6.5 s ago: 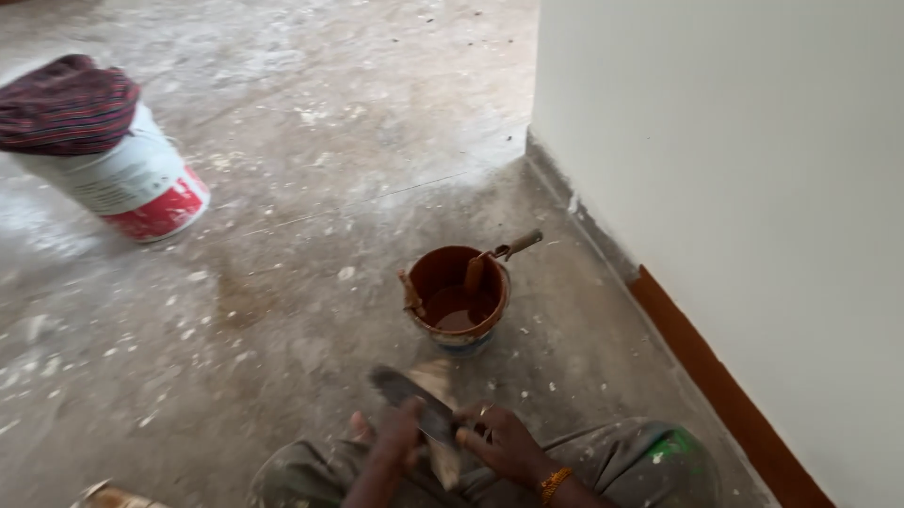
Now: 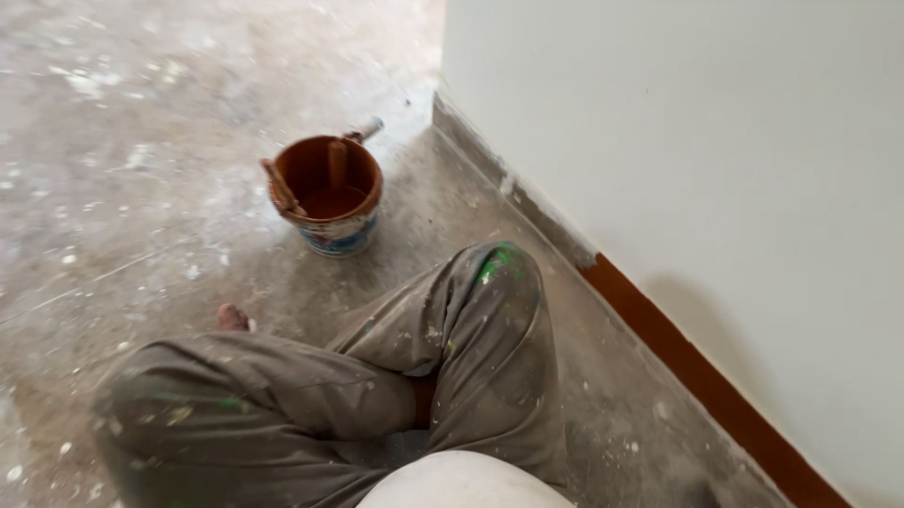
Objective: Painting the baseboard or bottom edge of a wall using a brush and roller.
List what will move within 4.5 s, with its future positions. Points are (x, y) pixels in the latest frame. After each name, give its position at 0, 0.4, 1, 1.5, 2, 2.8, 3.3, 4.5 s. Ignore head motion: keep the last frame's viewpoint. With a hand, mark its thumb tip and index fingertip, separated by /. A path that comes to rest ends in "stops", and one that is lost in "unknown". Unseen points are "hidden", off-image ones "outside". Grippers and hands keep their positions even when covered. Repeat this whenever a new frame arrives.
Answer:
flat metal scraper blade: hidden (648, 281) (371, 274) (394, 195) (497, 58) (501, 63) (501, 103) (505, 105)
beige cloth rag: hidden (602, 291) (405, 240) (340, 164) (380, 199) (399, 197) stops

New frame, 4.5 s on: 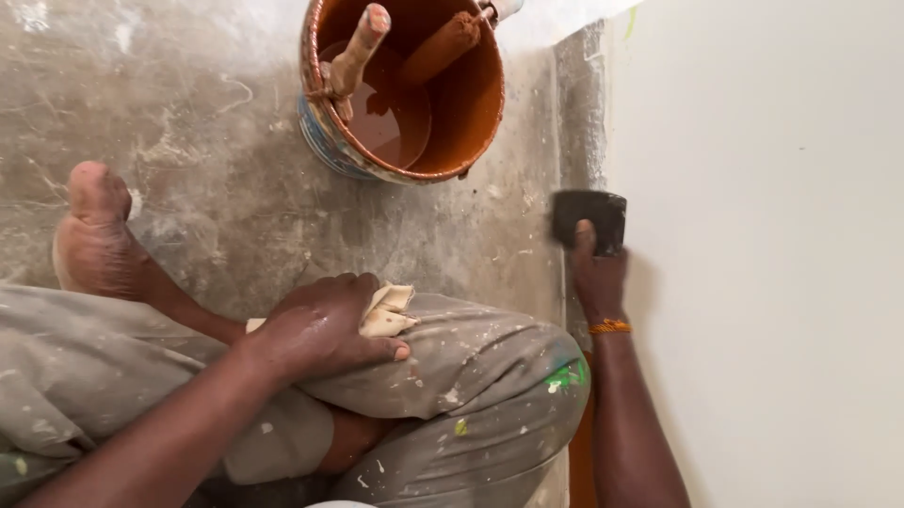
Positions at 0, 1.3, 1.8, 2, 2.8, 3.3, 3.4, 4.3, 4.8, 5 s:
flat metal scraper blade: (588, 222) (674, 185) (642, 182) (614, 232) (607, 204) (598, 143) (597, 149) (574, 65) (605, 151) (625, 138)
beige cloth rag: (381, 312) (386, 319) (387, 318) (393, 325) (394, 312) (399, 311) (399, 312) (415, 331) (396, 315) (395, 324)
left hand: (404, 358)/(371, 300) (404, 363)/(372, 308) (406, 359)/(374, 305) (409, 361)/(377, 307) (410, 352)/(381, 299) (414, 350)/(386, 299) (413, 350)/(386, 299) (402, 339)/(383, 317) (399, 351)/(385, 297) (399, 361)/(385, 307)
right hand: (585, 228)/(588, 224) (658, 188)/(654, 185) (638, 195)/(643, 194) (602, 224)/(603, 233) (613, 194)/(612, 213) (604, 130)/(610, 148) (598, 131)/(609, 149) (572, 57)/(593, 45) (604, 156)/(623, 160) (605, 141)/(621, 152)

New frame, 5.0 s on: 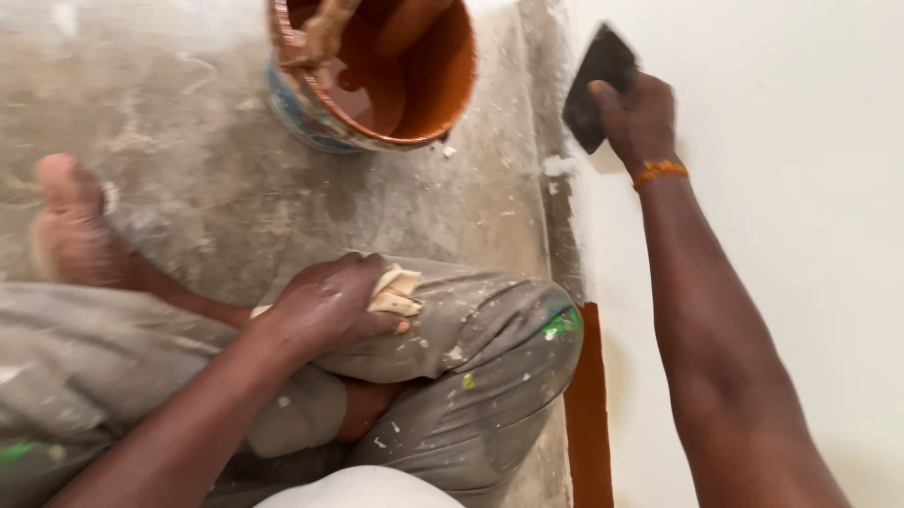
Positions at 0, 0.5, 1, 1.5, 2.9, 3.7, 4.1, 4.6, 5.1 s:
flat metal scraper blade: (599, 87) (573, 192) (676, 278) (420, 291) hidden (424, 300) (431, 274) stops
beige cloth rag: (391, 292) (391, 296) (408, 301) (343, 325) (385, 247) (361, 306) (385, 266) stops
small paint roller: (414, 21) (414, 21) (414, 21) (414, 21) outside outside outside (442, 48) (428, 63)
left hand: (399, 328)/(379, 277) (403, 335)/(382, 286) (419, 328)/(397, 290) (381, 298)/(396, 264) (394, 259)/(396, 249) (403, 295)/(372, 290) (392, 283)/(376, 280) (389, 275)/(373, 278) (393, 273)/(379, 272)
right hand: (580, 92)/(596, 103) (572, 190)/(591, 195) (679, 277)/(674, 315) (458, 273)/(464, 299) outside (410, 17)/(399, 8) (491, 38)/(481, 26) (495, 94)/(492, 82) (483, 133)/(485, 102)

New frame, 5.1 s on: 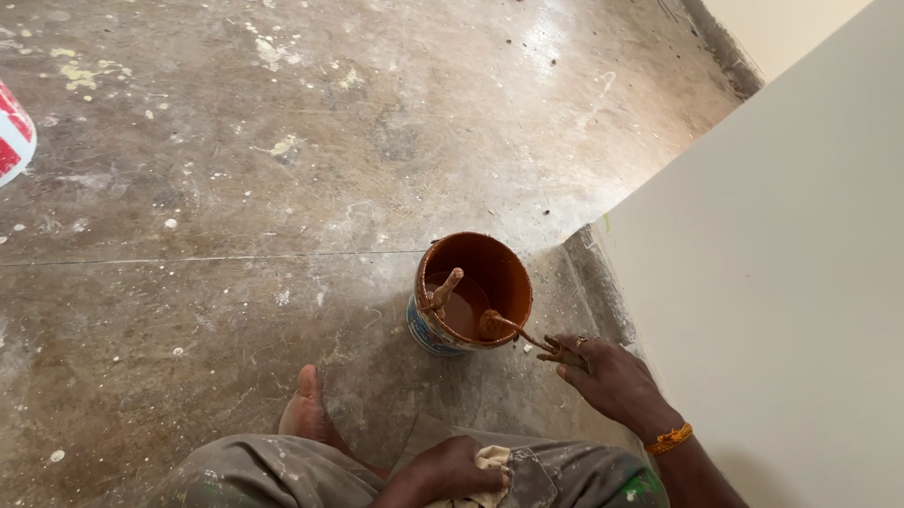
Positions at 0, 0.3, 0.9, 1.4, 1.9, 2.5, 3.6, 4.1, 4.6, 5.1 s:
flat metal scraper blade: (527, 477) (526, 484) outside outside outside outside outside outside outside outside
beige cloth rag: (487, 473) (483, 480) outside outside outside outside outside outside outside outside
small paint roller: (525, 336) (535, 338) (585, 376) (675, 455) outside outside outside (684, 445) outside (651, 389)
left hand: (499, 481)/(483, 481) (503, 481)/(487, 480) (515, 490)/(503, 486) (506, 507)/outside (483, 490)/outside outside outside (493, 505)/outside (496, 496)/(467, 501) (498, 491)/(465, 490)
right hand: (560, 370)/(557, 347) (565, 378)/(562, 351) (582, 411)/(568, 405) (670, 476)/(622, 467) outside outside outside (670, 470)/(680, 462) outside (645, 416)/(654, 409)

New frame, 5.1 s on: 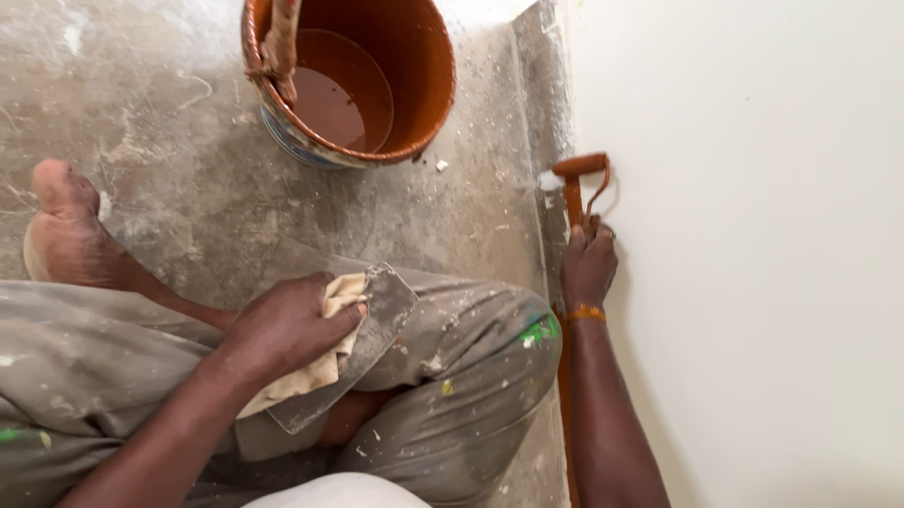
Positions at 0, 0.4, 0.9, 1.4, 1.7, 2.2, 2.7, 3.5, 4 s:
flat metal scraper blade: (356, 343) (359, 336) (362, 321) (369, 320) (368, 310) (375, 304) (383, 301) stops
beige cloth rag: (319, 346) (324, 339) (332, 326) (345, 316) (345, 306) (350, 307) stops
small paint roller: (590, 198) (596, 169) (592, 209) (581, 50) (581, 48) (582, 67) outside (580, 6) outside
left hand: (363, 310)/(332, 305) (362, 304)/(331, 300) (360, 298)/(327, 291) (363, 297)/(335, 287) (361, 293)/(335, 286) (362, 293)/(338, 280) (369, 293)/(340, 290) stops
right hand: (578, 229)/(592, 221) (583, 202)/(592, 194) (577, 240)/(591, 232) (571, 86)/(580, 82) (569, 84)/(576, 81) (570, 103)/(577, 100) (567, 34)/(574, 35) (570, 43)/(578, 45) (569, 41)/(578, 43)

